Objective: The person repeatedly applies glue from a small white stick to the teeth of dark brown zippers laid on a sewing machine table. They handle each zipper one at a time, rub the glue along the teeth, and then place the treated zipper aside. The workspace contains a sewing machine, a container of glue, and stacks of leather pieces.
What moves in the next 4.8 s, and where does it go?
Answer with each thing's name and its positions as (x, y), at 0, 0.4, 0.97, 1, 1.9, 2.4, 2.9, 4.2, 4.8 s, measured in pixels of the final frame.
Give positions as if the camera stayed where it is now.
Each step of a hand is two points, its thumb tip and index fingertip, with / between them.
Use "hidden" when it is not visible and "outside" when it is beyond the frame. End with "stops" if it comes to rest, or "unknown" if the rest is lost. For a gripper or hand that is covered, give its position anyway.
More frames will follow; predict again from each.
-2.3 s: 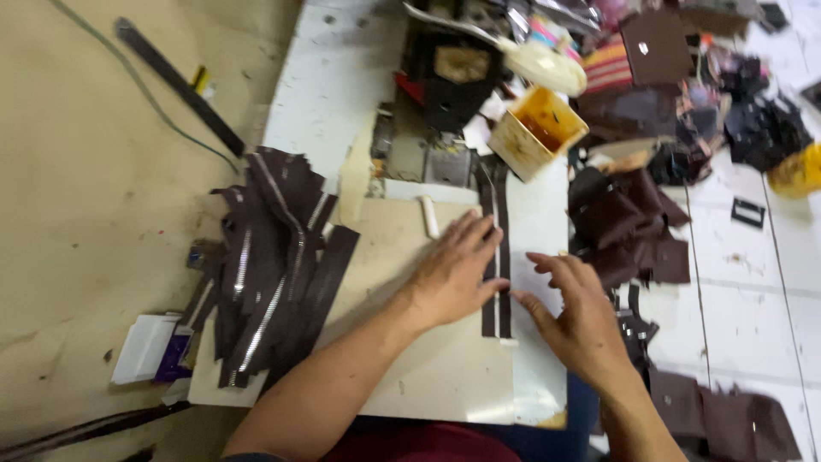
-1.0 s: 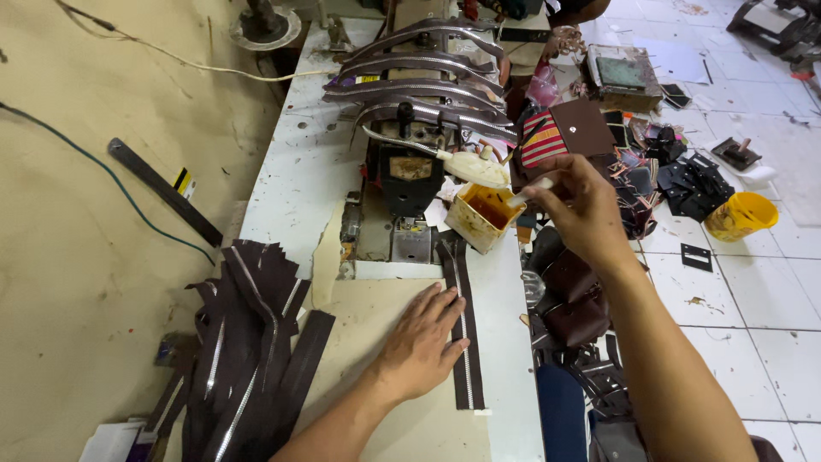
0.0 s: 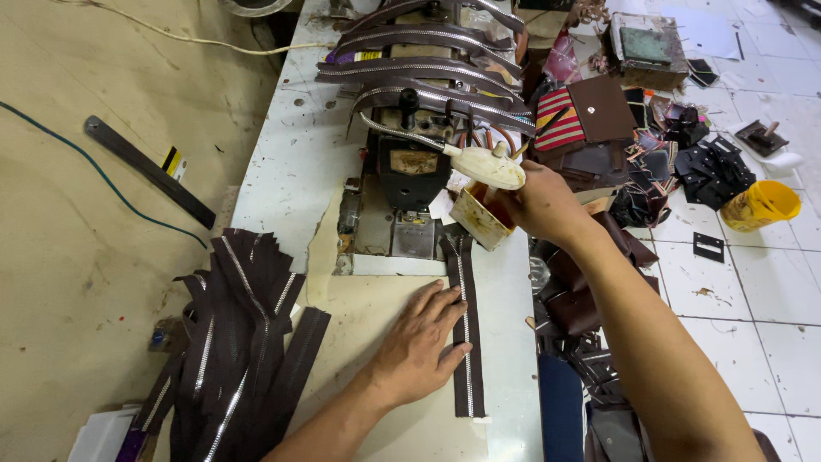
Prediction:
small white glue stick: (518, 196) (507, 198) (585, 245) (621, 247) (492, 265) (494, 266) (495, 266) (489, 273) (498, 287)
left hand: (471, 346)/(466, 306) (469, 345)/(465, 306) (464, 353)/(462, 309) (464, 352)/(462, 308) (466, 354)/(464, 306) (471, 368)/(462, 306) stops
right hand: (500, 194)/(496, 181) (514, 191)/(505, 185) (592, 237)/(565, 211) (634, 243)/(611, 209) (494, 260)/(493, 253) (497, 260)/(497, 252) (498, 260)/(498, 252) (489, 269)/(487, 262) (499, 287)/(499, 277)

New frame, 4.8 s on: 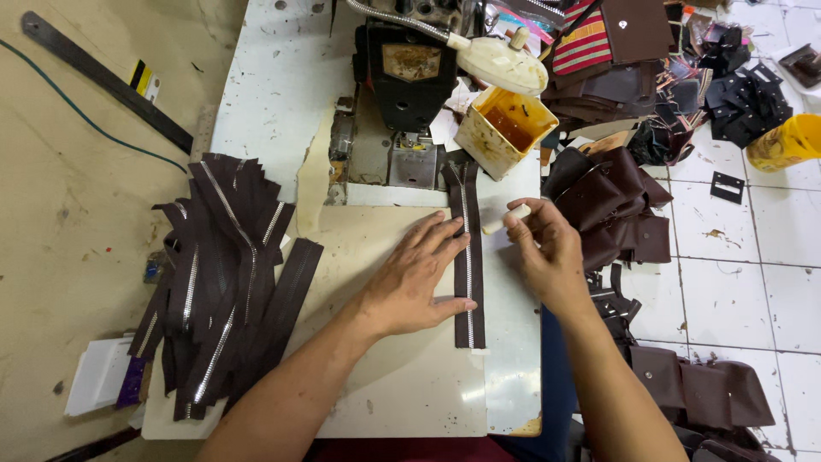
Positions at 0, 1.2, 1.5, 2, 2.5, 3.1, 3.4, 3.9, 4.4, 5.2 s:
small white glue stick: (507, 218) (515, 246) (504, 240) (498, 261) (497, 272) (492, 304) (494, 325) (492, 356) (551, 308) (543, 304)
left hand: (473, 309)/(467, 238) (471, 308)/(465, 237) (471, 307)/(463, 235) (470, 307)/(464, 235) (469, 308)/(463, 237) (471, 307)/(464, 237) (471, 301)/(465, 237) (472, 302)/(465, 238) (468, 291)/(458, 220) (429, 217)/(420, 233)
right hand: (508, 218)/(508, 207) (516, 248)/(516, 236) (507, 241)/(508, 229) (494, 263)/(496, 252) (493, 273)/(494, 261) (494, 309)/(492, 300) (498, 333)/(494, 316) (498, 362)/(491, 348) (563, 314)/(561, 305) (553, 309)/(555, 297)

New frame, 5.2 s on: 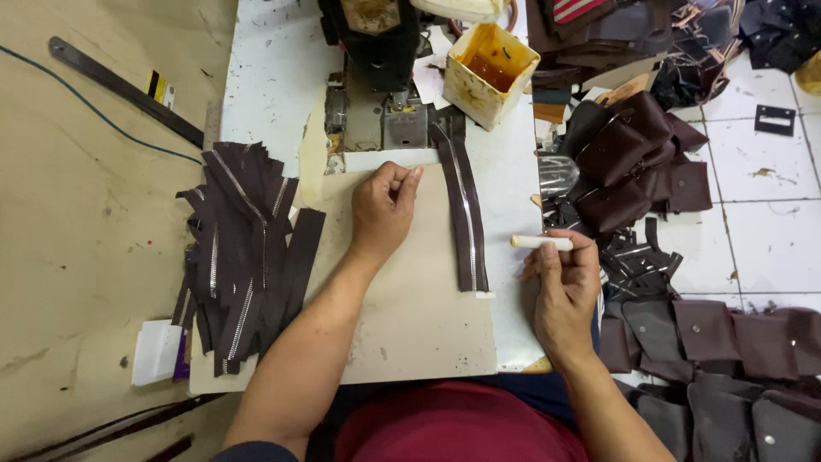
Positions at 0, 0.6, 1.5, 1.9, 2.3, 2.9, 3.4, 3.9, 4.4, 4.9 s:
small white glue stick: (541, 243) (548, 239) (545, 245) (546, 249) (493, 270) (472, 256) (476, 261) (525, 40) (522, 67) (519, 90)
dark brown zipper with metal teeth: (466, 203) (468, 204) (457, 428) (453, 247) (457, 259) (460, 251) (465, 256) stops
left hand: (419, 171)/(413, 188) (474, 230)/(453, 232) (389, 385)/(421, 382) (438, 192)/(451, 198) (450, 190)/(446, 155) (458, 183)/(454, 160) stops
right hand: (550, 246)/(553, 234) (559, 243)/(561, 231) (554, 247)/(556, 237) (557, 253)/(557, 242) (502, 280)/(499, 265) (477, 260)/(473, 250) (479, 265)/(476, 255) (522, 44)/(533, 6) (475, 65)/(482, 46) (519, 81)/(528, 69)

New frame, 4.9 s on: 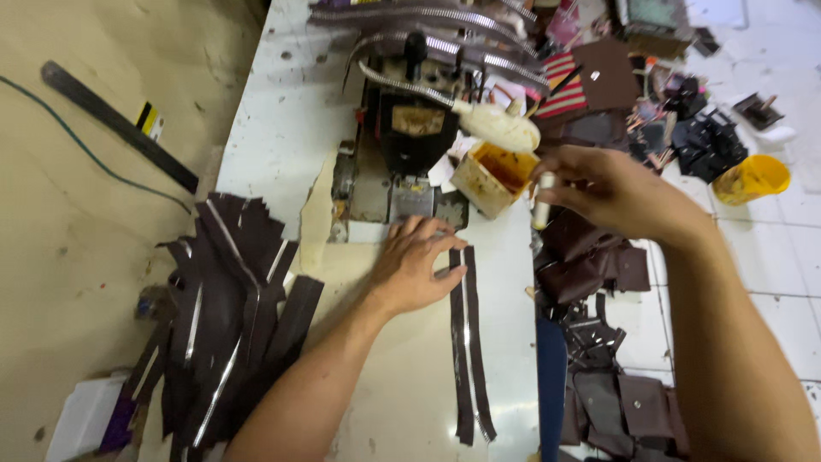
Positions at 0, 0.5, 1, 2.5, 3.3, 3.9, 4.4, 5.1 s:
small white glue stick: (543, 200) (534, 247) (496, 237) (493, 263) (493, 266) (497, 300) (497, 291) (558, 176)
left hand: (462, 271)/(465, 247) (461, 274)/(462, 248) (462, 273)/(461, 246) (463, 272)/(466, 248) (466, 285)/(466, 251) (465, 295)/(466, 252) (466, 293)/(467, 250) (472, 294)/(461, 243)
right hand: (545, 194)/(552, 184) (544, 248)/(548, 231) (500, 232)/(502, 223) (492, 261)/(497, 247) (494, 264)/(498, 250) (498, 299)/(498, 288) (498, 294)/(500, 281) (564, 179)/(562, 169)

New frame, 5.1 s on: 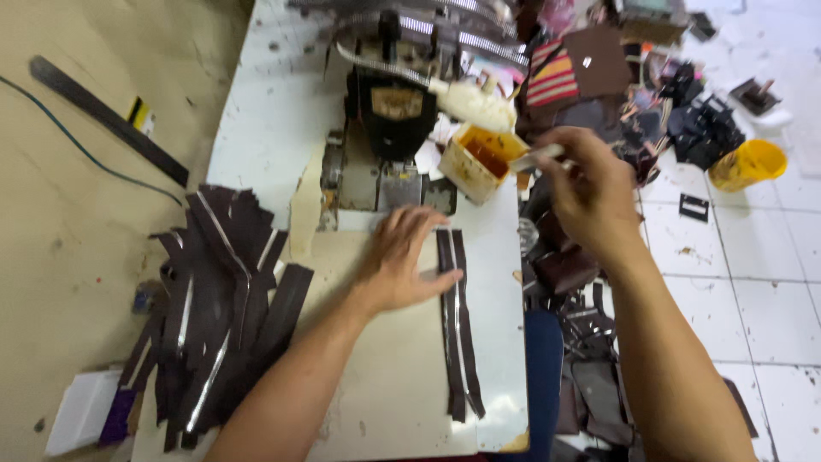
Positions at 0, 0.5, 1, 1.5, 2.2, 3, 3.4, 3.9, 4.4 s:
small white glue stick: (536, 158) (528, 187) (519, 214) (496, 298) (488, 303) (489, 344) (489, 353) (499, 304) (483, 315)
left hand: (457, 279)/(446, 229) (460, 323)/(453, 268) (462, 335)/(463, 293) (460, 336)/(457, 296) (461, 342)/(459, 295) (460, 355)/(459, 296) stops
right hand: (541, 160)/(539, 150) (488, 146)/(470, 120) (523, 209)/(528, 200) (501, 296)/(502, 278) (491, 302)/(492, 287) (491, 346)/(488, 330) (487, 357)/(483, 343) (504, 306)/(504, 291) (484, 315)/(485, 299)

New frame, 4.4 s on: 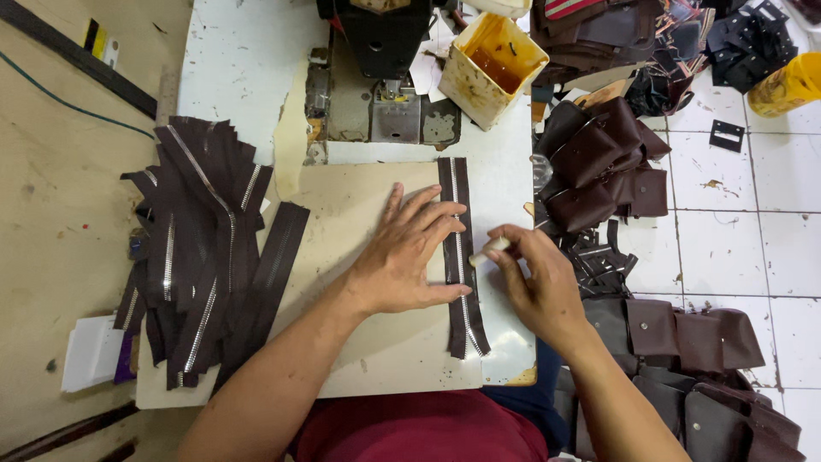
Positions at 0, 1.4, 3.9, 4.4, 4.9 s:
small white glue stick: (489, 252) (531, 227) hidden hidden hidden
dark brown zipper with metal teeth: (459, 255) (459, 263) outside outside outside
left hand: (462, 295)/(459, 232) (454, 188)/(441, 143) outside outside outside
right hand: (490, 251)/(491, 234) (547, 231)/(547, 223) unknown

